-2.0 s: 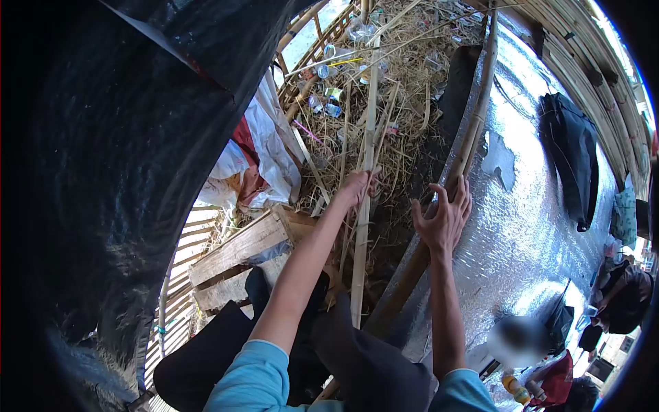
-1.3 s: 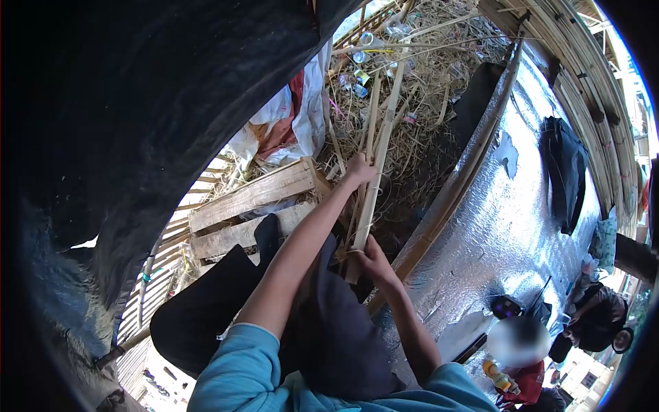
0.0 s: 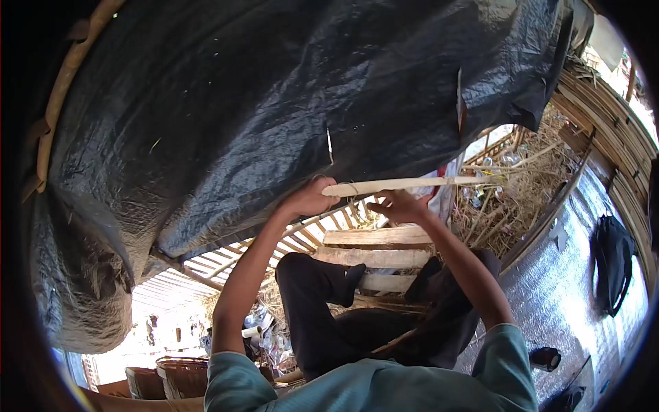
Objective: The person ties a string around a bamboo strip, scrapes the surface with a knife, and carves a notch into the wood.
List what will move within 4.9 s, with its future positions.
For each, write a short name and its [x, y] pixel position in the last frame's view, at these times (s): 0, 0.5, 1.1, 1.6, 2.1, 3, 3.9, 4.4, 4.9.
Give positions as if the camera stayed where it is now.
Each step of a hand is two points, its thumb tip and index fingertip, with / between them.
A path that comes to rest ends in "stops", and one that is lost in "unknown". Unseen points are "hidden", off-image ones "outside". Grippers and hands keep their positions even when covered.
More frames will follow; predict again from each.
long flat bamboo strip: [422, 182] [364, 195] [345, 189] [367, 169] [357, 165] [356, 173] [324, 176] [330, 191] [324, 177]
left hand: [339, 200]/[335, 195] [283, 203]/[278, 210] [264, 178]/[257, 189] [276, 249]/[269, 239] [323, 166]/[322, 158] [278, 155]/[277, 152] [236, 150]/[235, 144] [302, 168]/[311, 164] [260, 143]/[266, 142]
right hand: [367, 206]/[377, 200] [366, 181]/[370, 185] [341, 208]/[336, 183] [359, 170]/[357, 166] [347, 169]/[346, 159] [363, 182]/[365, 149] [363, 189]/[363, 183] [362, 192]/[357, 182] [356, 194]/[373, 190]

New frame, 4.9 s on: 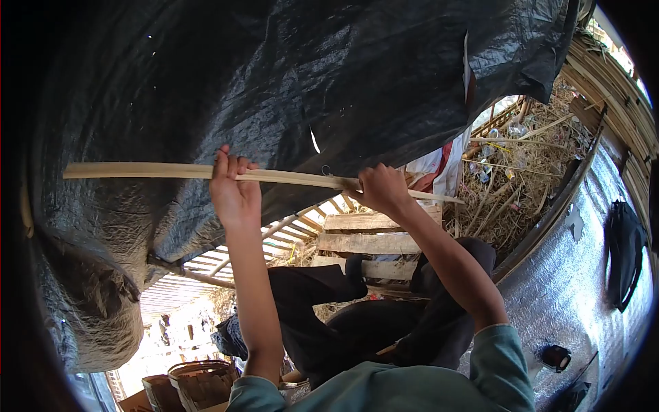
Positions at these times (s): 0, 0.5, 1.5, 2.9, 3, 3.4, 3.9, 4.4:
long flat bamboo strip: [304, 179] [275, 173] [287, 171] [298, 174] [294, 180] [265, 192] [196, 226] [150, 226]
left hand: [218, 152]/[225, 149] [172, 157]/[173, 138] [340, 188]/[342, 177] [346, 187]/[346, 177] [339, 189]/[339, 179] [288, 195]/[289, 184] [213, 230]/[214, 219] [170, 240]/[166, 226]
right hand: [348, 193]/[368, 185] [338, 186]/[339, 184] [342, 192]/[345, 196] [352, 184]/[352, 174] [346, 186]/[345, 179] [330, 206]/[330, 203] [404, 127]/[404, 104] [163, 251]/[143, 221]

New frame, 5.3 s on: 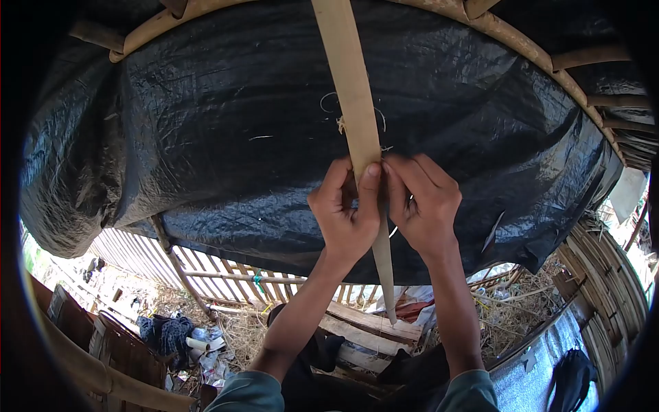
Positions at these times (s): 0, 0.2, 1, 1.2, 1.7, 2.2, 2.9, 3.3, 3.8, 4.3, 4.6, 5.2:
long flat bamboo strip: [364, 149] [360, 187] [341, 203] [344, 208] [311, 205] [324, 208] [340, 211] [349, 219] [323, 203] [387, 208] stops
left hand: [370, 166]/[370, 163] [368, 203]/[366, 200] [354, 233]/[354, 226] [353, 235]/[354, 227] [324, 226]/[329, 221] [340, 227]/[339, 220] [353, 229]/[353, 222] [359, 235]/[358, 229] [334, 214]/[337, 210] [409, 214]/[388, 204] [409, 215]/[396, 217] [408, 216]/[399, 210]
right hand: [392, 168]/[390, 161] [385, 220]/[381, 203] [355, 213]/[359, 194] [359, 209]/[360, 199] [396, 235]/[391, 237] [357, 215]/[356, 203] [387, 228]/[382, 228] [386, 230]/[380, 232] [392, 272]/[390, 262] [409, 227]/[427, 206] [414, 212]/[422, 202] [410, 222]/[408, 217]

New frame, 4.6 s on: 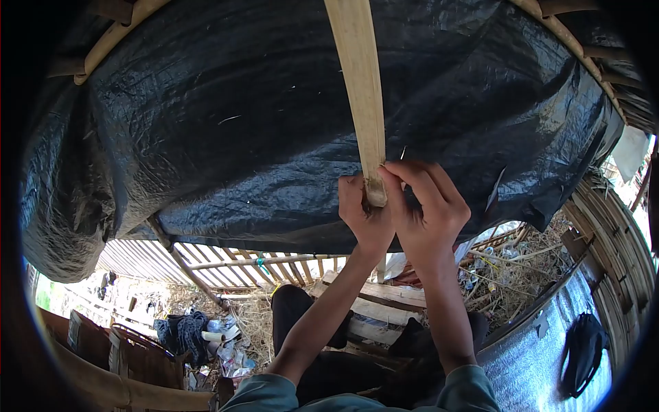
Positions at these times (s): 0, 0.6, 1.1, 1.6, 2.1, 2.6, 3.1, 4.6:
long flat bamboo strip: [374, 175] [369, 175] [356, 177] [398, 190] [357, 176] [393, 208] [438, 204] [501, 208]
left hand: [390, 180]/[375, 184] [390, 180]/[380, 175] [384, 178]/[370, 175] [413, 213]/[405, 196] [375, 185]/[373, 176] [405, 220]/[404, 205] [418, 220]/[419, 214] [484, 216]/[483, 219]
right hand: [387, 176]/[395, 164] [390, 187]/[387, 182] [411, 198]/[412, 192] [414, 201]/[416, 200] [468, 207]/[467, 199] [423, 216]/[422, 194] [432, 207]/[432, 204] [503, 206]/[501, 200]

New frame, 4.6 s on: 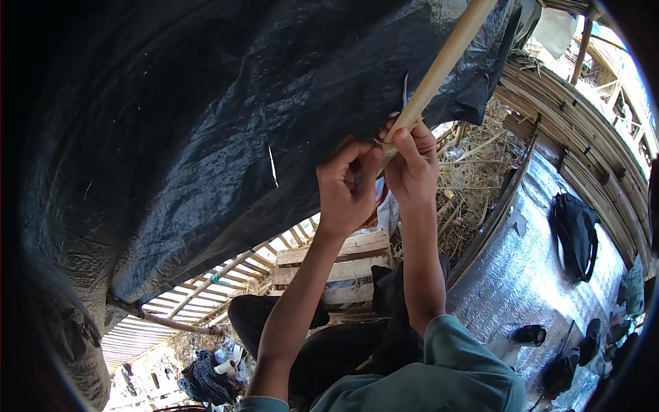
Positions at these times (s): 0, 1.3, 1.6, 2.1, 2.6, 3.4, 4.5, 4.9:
long flat bamboo strip: [396, 134] [380, 135] [388, 134] [405, 133] [340, 149] [291, 178] [204, 273] [187, 292]
left hand: [378, 153]/[378, 156] [351, 168]/[356, 163] [357, 196]/[365, 192] [314, 239]/[308, 225] [310, 153]/[323, 185] [286, 188]/[300, 195] [173, 285]/[180, 263] [92, 324]/[89, 296]
right hand: [398, 130]/[393, 122] [370, 137]/[374, 132] [381, 127]/[384, 125] [405, 121]/[404, 118] [330, 150]/[334, 147] [284, 185]/[293, 180] [255, 271]/[242, 252] [322, 257]/[327, 242]

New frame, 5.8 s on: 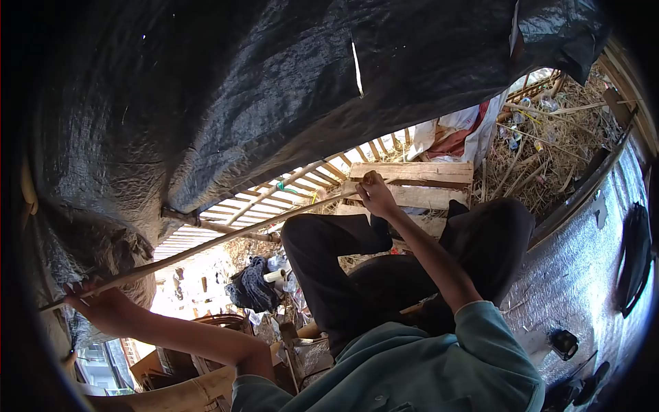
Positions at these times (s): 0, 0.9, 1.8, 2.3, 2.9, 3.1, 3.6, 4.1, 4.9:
long flat bamboo strip: [221, 239] [222, 233] [234, 247] [207, 266] [220, 248] [224, 242] [234, 240] [207, 247] [205, 218]
left hand: [74, 300]/[71, 280] [84, 295]/[78, 251] [157, 285]/[206, 277] [124, 303]/[149, 297] [145, 264]/[177, 262] [156, 253]/[191, 252] [155, 249]/[190, 253] [134, 278]/[165, 274] [189, 216]/[216, 225]
right hand: [359, 184]/[361, 189] [381, 169]/[378, 184] [342, 168]/[352, 183] [452, 144]/[462, 149] [384, 197]/[386, 185] [363, 210]/[362, 203] [378, 199]/[376, 198] [436, 177]/[442, 185] [360, 203]/[361, 195]

